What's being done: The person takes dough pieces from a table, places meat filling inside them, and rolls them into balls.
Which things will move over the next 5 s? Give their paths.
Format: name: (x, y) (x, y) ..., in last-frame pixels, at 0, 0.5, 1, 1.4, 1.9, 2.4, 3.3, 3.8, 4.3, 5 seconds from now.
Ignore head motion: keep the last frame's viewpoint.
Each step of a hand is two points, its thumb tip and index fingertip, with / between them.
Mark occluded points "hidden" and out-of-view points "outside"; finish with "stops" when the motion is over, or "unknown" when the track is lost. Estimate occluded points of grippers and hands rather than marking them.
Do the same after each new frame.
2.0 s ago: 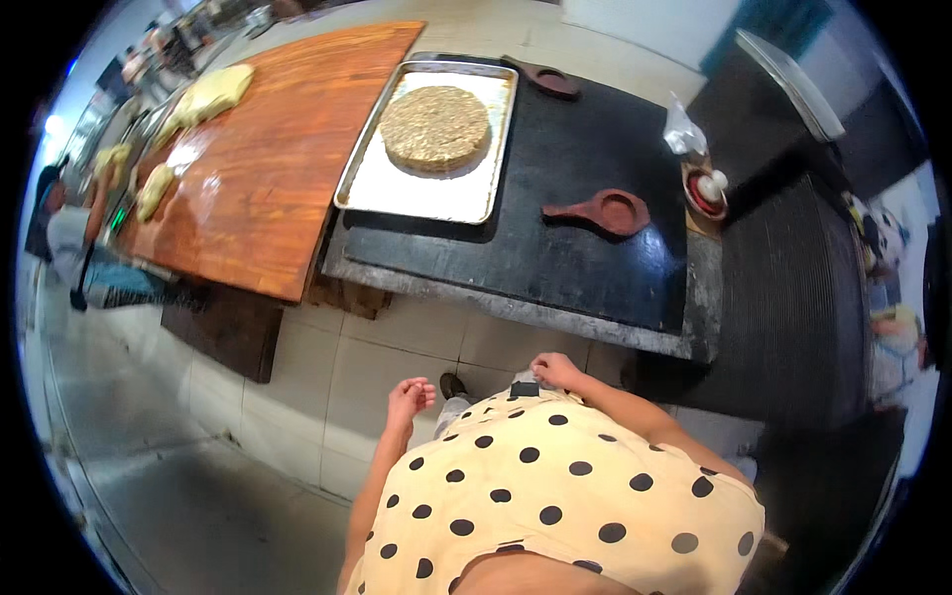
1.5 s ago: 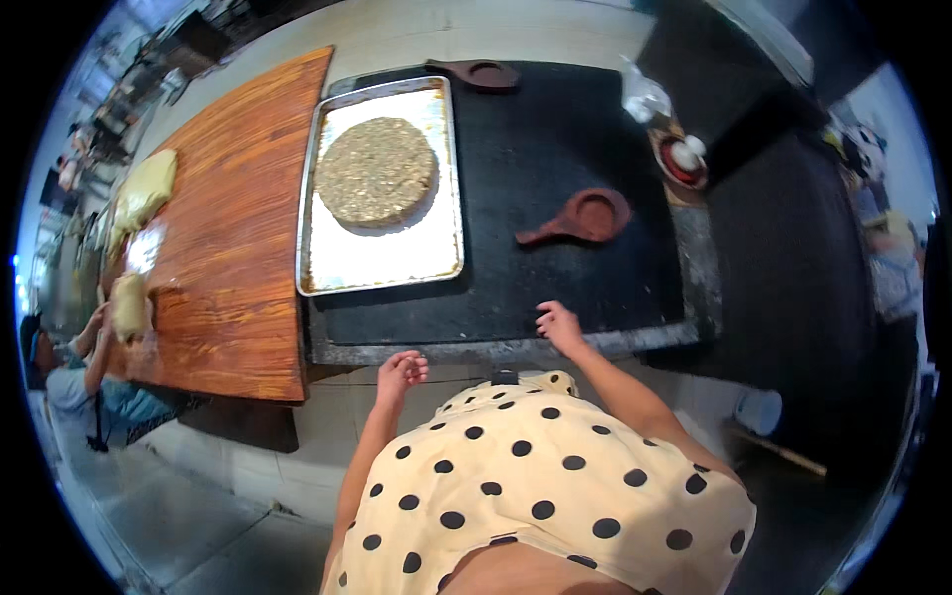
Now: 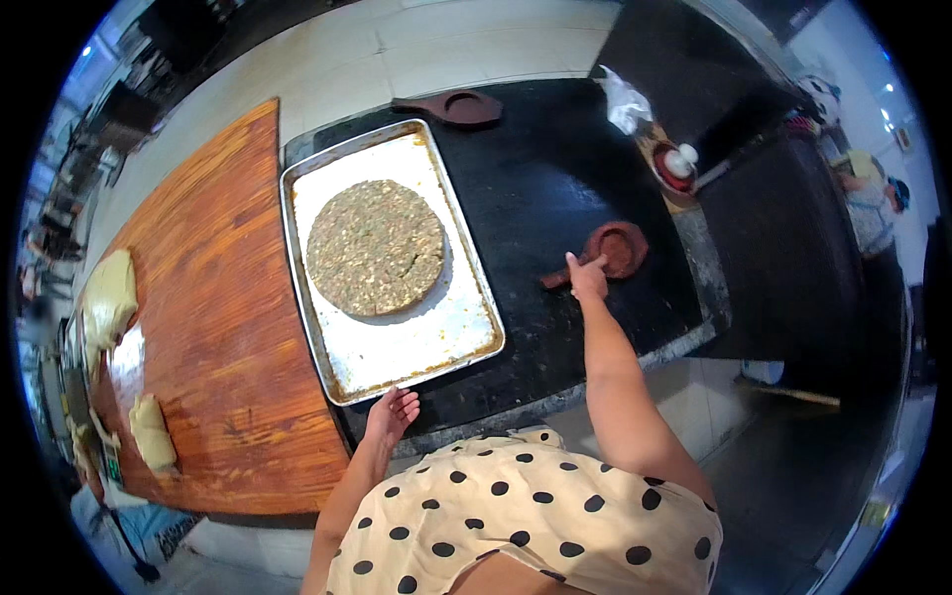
left hand: (394, 386)/(409, 391) (393, 381)/(408, 385) (377, 389)/(392, 391) (387, 390)/(402, 393) (374, 382)/(388, 384) (371, 385)/(390, 389) (380, 380)/(393, 387) (418, 413)/(426, 417) (438, 418)/(443, 422) (434, 413)/(442, 421)
right hand: (575, 259)/(610, 259) (596, 295)/(616, 263) (502, 330)/(512, 325) (509, 320)/(516, 320) (495, 325)/(505, 320) (542, 368)/(540, 363) (609, 346)/(620, 334) (619, 320)/(630, 310) (637, 306)/(650, 293) (639, 307)/(652, 292)

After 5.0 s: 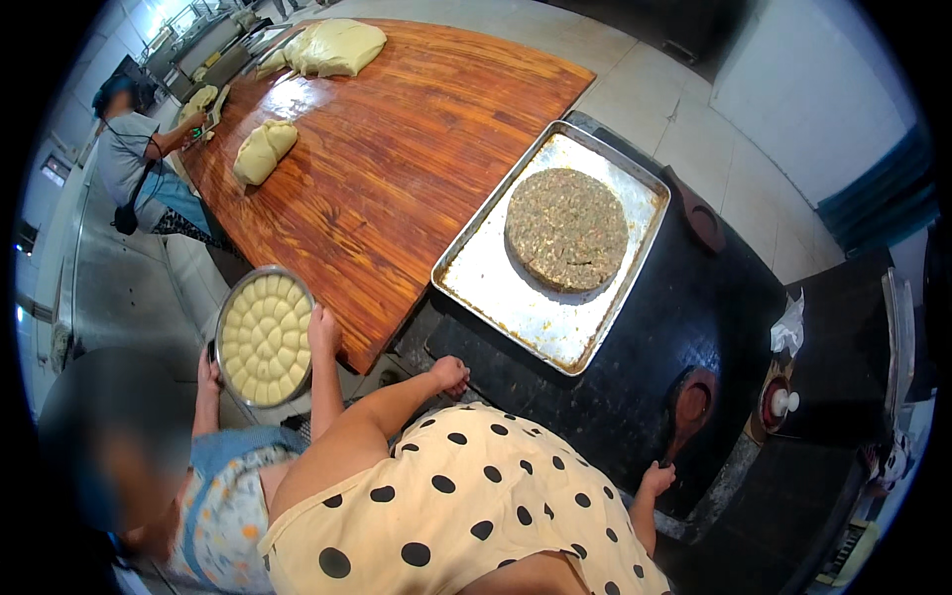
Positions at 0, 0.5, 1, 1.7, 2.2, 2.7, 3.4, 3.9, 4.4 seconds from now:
left hand: (469, 370)/(466, 380) (468, 370)/(466, 379) (461, 374)/(457, 381) (462, 377)/(460, 384) (458, 379)/(456, 385) (454, 374)/(455, 381) (471, 371)/(473, 377) (479, 376)/(480, 382) (479, 363)/(483, 369)

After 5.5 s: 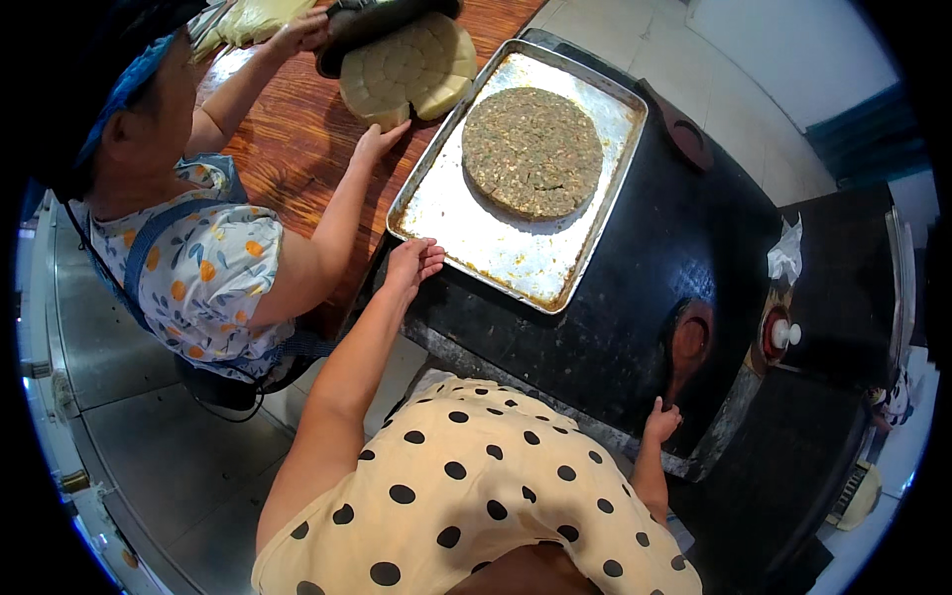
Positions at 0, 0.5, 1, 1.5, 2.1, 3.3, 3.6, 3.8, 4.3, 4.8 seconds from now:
long strip of dough pieces: hidden hidden (382, 120) (387, 126) (370, 122) (540, 336) (545, 338) (535, 333) (545, 335) (545, 335)
short strip of dough pieces: hidden hidden hidden hidden (381, 95) (347, 138) stops
single dough piece (wrapper): hidden hidden hidden hidden (404, 134) (584, 356) (601, 371) (611, 378) stops
left hand: (426, 241)/(433, 243) (416, 226)/(422, 227) (360, 125)/(356, 128) (375, 67)/(362, 74) (345, 96)/(359, 100) (482, 311)/(480, 295) (529, 363)/(547, 339) (571, 367)/(592, 356) (551, 370)/(574, 355) (560, 378)/(587, 359)
right hand: (659, 397)/(672, 405) (666, 393)/(680, 396) (482, 235)/(485, 219) (401, 140)/(425, 131) (389, 138)/(416, 133) (564, 361)/(586, 343) (587, 379)/(611, 359) (603, 382)/(627, 361) (628, 345)/(651, 354) unknown

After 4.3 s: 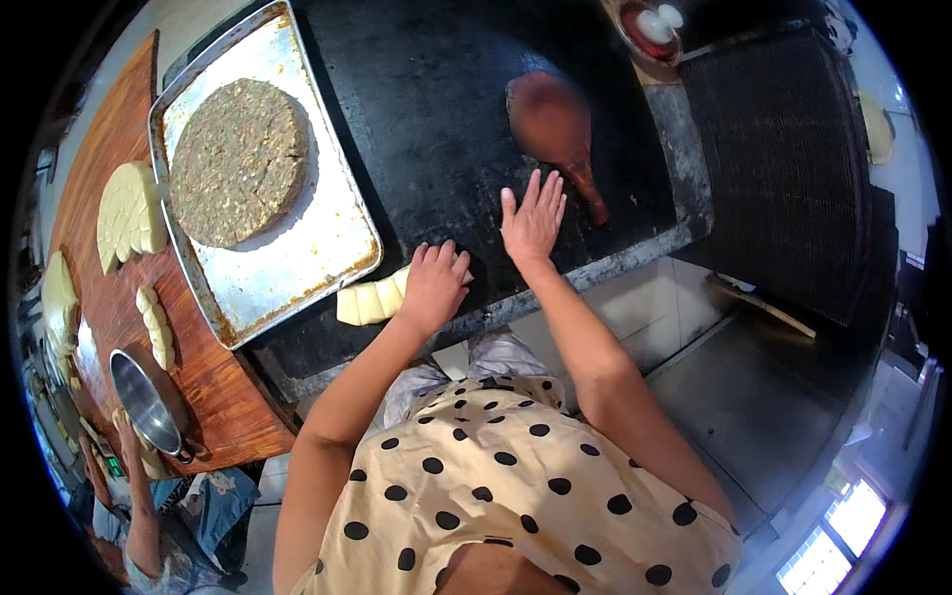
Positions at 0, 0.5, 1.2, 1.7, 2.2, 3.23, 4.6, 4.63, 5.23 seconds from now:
single dough piece (wrapper): (527, 241) (520, 236) (511, 229) (511, 235) (517, 234) (341, 310) (277, 323) (278, 322) (304, 295)
left hand: (462, 291)/(464, 258) (473, 294)/(476, 252) (465, 311)/(465, 273) (471, 313)/(469, 282) (468, 337)/(467, 310) (315, 302)/(333, 278) (259, 320)/(275, 302) (260, 319)/(275, 301) (280, 291)/(295, 274)

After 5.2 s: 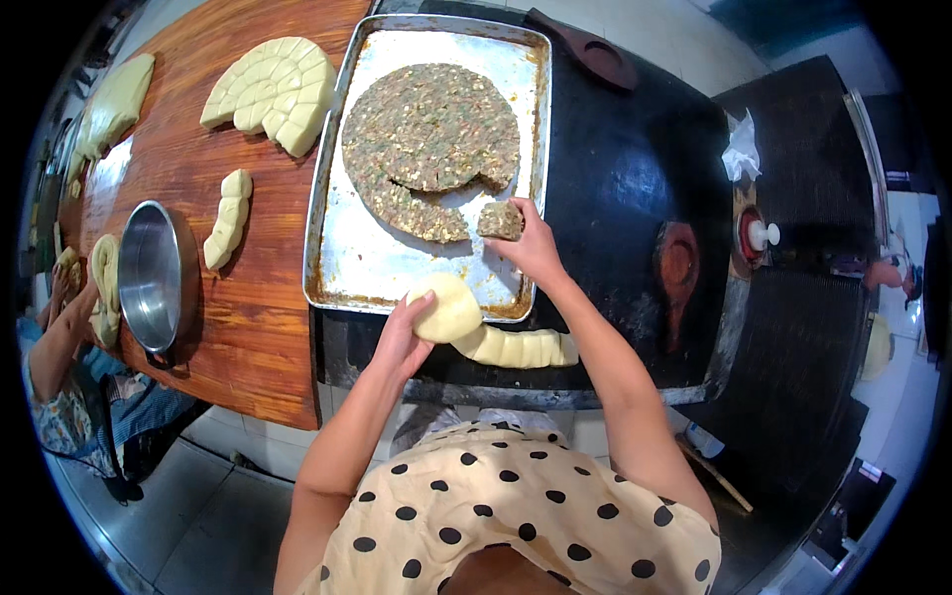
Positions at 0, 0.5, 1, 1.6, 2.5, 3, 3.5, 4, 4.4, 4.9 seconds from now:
single dough piece (wrapper): (443, 308) (490, 277) (523, 279) (508, 285) (513, 284) (520, 265) (532, 266) (546, 269) (555, 269) (549, 247)
chunk of meat filling: (500, 222) (490, 276) (519, 277) (512, 288) (515, 284) (520, 271) (531, 272) (543, 273) (555, 273) (550, 255)
left hand: (429, 292)/(438, 283) (470, 260)/(487, 247) (515, 272)/(516, 245) (519, 288)/(509, 255) (480, 250)/(508, 243) (476, 211)/(510, 214) (493, 235)/(501, 225) (519, 242)/(537, 219) (521, 205)/(533, 193) (532, 230)/(544, 212)
right hand: (489, 243)/(507, 207) (476, 303)/(497, 254) (577, 262)/(527, 244) (539, 271)/(523, 247) (550, 261)/(524, 241) (552, 250)/(540, 219) (525, 261)/(513, 231) (563, 238)/(551, 215) (633, 231)/(568, 203) (574, 237)/(567, 203)

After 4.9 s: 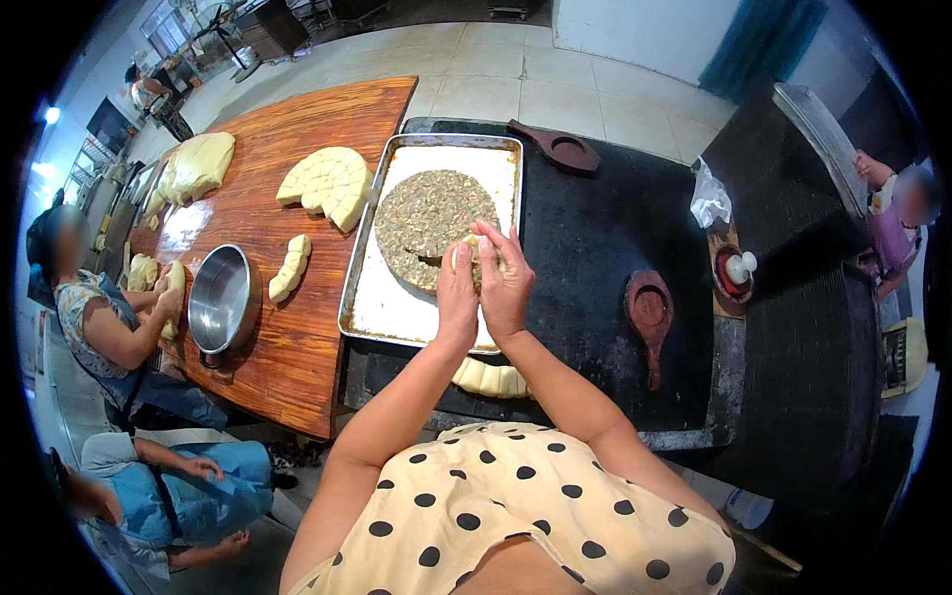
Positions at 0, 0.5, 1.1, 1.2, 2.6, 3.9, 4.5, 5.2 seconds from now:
single dough piece (wrapper): (474, 257) (488, 266) (523, 289) (527, 288) (540, 293) (512, 291) (516, 306) (505, 297)
chunk of meat filling: (476, 263) (492, 265) (525, 285) (528, 286) (542, 292) (523, 290) (529, 308) (523, 298)
left hand: (461, 246)/(477, 241) (488, 252)/(495, 240) (537, 293)/(527, 250) (538, 287)/(527, 246) (550, 291)/(543, 266) (485, 250)/(518, 246) (484, 251)/(533, 257) (491, 255)/(532, 255)
right hand: (483, 244)/(479, 227) (470, 308)/(515, 229) (498, 314)/(527, 242) (496, 309)/(531, 246) (518, 305)/(546, 244) (493, 301)/(502, 274) (491, 320)/(504, 284) (494, 304)/(508, 248)

